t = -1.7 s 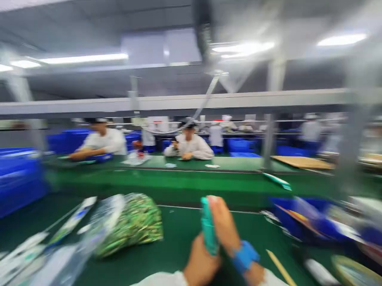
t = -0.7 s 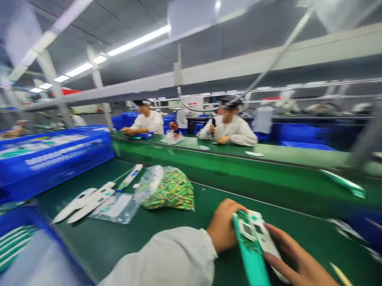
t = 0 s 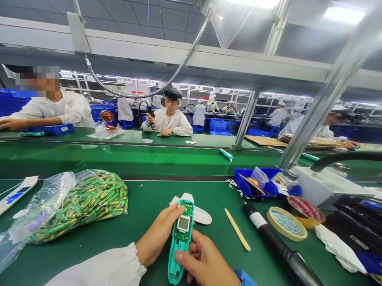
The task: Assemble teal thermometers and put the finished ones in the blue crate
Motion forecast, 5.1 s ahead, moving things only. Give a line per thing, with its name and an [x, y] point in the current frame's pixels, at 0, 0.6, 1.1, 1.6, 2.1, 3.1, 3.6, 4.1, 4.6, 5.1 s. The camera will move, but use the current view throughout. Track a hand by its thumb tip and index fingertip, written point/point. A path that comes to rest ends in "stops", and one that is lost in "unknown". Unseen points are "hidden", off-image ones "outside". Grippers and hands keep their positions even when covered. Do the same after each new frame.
teal thermometer body with circuit board: [181, 238] [151, 209] [158, 216] [158, 218] [169, 228] [167, 224] [169, 231] [171, 240] [173, 251] [176, 253]
white thermometer front cover: [197, 213] [190, 212] [187, 211] [189, 217] stops
small piece of masking tape: hidden hidden hidden [172, 210] [188, 220] [204, 228] outside hidden hidden hidden
small white plastic button: hidden hidden hidden hidden [185, 222] [181, 211] [183, 217] [185, 225] [187, 233] [191, 235]
left hand: [185, 202]/[190, 207] [160, 185]/[161, 190] [169, 192]/[169, 198] [168, 192]/[168, 198] [190, 216]/[184, 208] [185, 207]/[178, 203] unknown
right hand: [173, 250]/[173, 240] [188, 220]/[186, 220] [175, 208]/[172, 213] [176, 212]/[175, 215] [188, 220]/[187, 216] [205, 226]/[207, 215] outside outside [189, 225]/[193, 233] [191, 229]/[193, 239]

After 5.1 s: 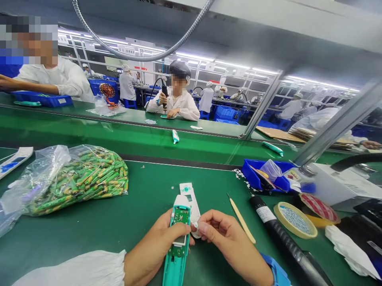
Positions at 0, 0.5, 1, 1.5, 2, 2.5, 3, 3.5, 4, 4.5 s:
small white plastic button: [196, 226] [195, 230] [196, 230] [195, 231] [201, 219] [197, 227] [198, 225] stops
left hand: [192, 224]/[193, 220] [192, 214]/[190, 215] [195, 222]/[189, 215] [196, 232]/[191, 216] [198, 231]/[193, 217] [199, 239]/[198, 210] [202, 235]/[200, 209] [200, 229]/[202, 215] [198, 228]/[199, 225] [196, 231]/[201, 222]
right hand: [196, 220]/[196, 229] [199, 231]/[195, 237] [201, 231]/[195, 234] [195, 231]/[192, 230] [200, 220]/[197, 219] [196, 223]/[199, 222] [198, 225]/[199, 224] [199, 224]/[201, 223] [198, 223]/[202, 220] [200, 224]/[203, 219]

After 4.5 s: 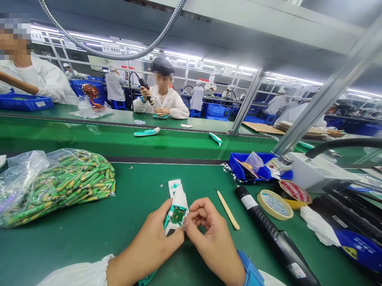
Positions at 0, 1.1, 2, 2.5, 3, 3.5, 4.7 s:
teal thermometer body with circuit board: [169, 230] [170, 229] [171, 231] [158, 251] [152, 274] [154, 271] [153, 271]
left hand: [182, 224]/[188, 215] [182, 222]/[185, 211] [180, 227]/[189, 209] [180, 239]/[187, 221] [176, 273]/[195, 241] [161, 278]/[182, 235] outside/[172, 272]
right hand: [186, 217]/[189, 211] [184, 217]/[189, 214] [186, 217]/[191, 212] [184, 226]/[190, 224] [188, 263]/[182, 229] [222, 223]/[219, 211] [230, 211]/[227, 209]

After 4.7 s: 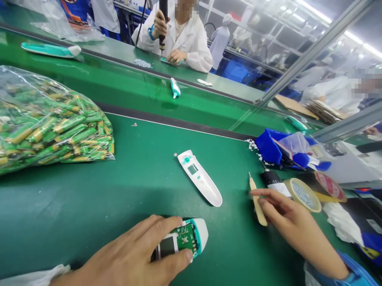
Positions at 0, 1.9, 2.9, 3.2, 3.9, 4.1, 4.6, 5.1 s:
teal thermometer body with circuit board: [164, 246] [163, 245] [163, 254] [163, 253] [166, 250] [165, 250] [166, 249] [167, 246]
wooden-handled pick tool: [257, 200] [252, 249] [260, 256] [248, 259] [246, 261] [247, 270] [249, 229] [239, 222]
left hand: [154, 263]/[188, 254] [174, 268]/[190, 257] [164, 258]/[188, 234] [169, 259]/[187, 237] [167, 264]/[183, 239] [167, 264]/[183, 237] [169, 263]/[183, 249] [166, 260]/[179, 242]
right hand: [261, 198]/[251, 192] [213, 243]/[207, 255] [220, 246]/[210, 253] [202, 253]/[196, 266] [197, 252]/[192, 267] [193, 255]/[189, 268] [210, 224]/[203, 234] [199, 221]/[196, 230]

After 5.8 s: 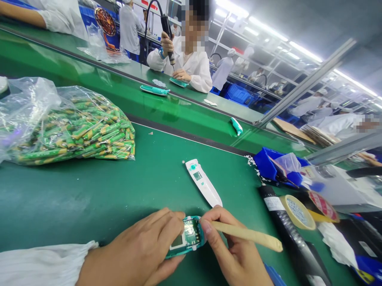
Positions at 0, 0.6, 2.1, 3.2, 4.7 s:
wooden-handled pick tool: [242, 233] [236, 230] [271, 265] [249, 260] [265, 274]
right hand: [203, 220]/[203, 232] [203, 224]/[199, 232] [234, 243]/[220, 247] [218, 246]/[213, 262] [231, 255]/[223, 279]

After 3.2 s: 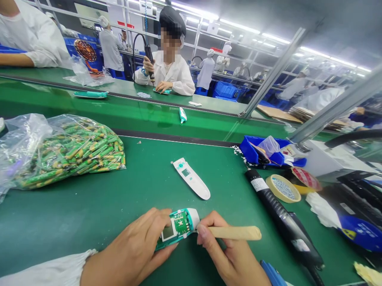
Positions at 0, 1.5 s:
wooden-handled pick tool: [229, 233] [238, 240]
right hand: [202, 226]/[200, 242] [210, 230]/[207, 252]

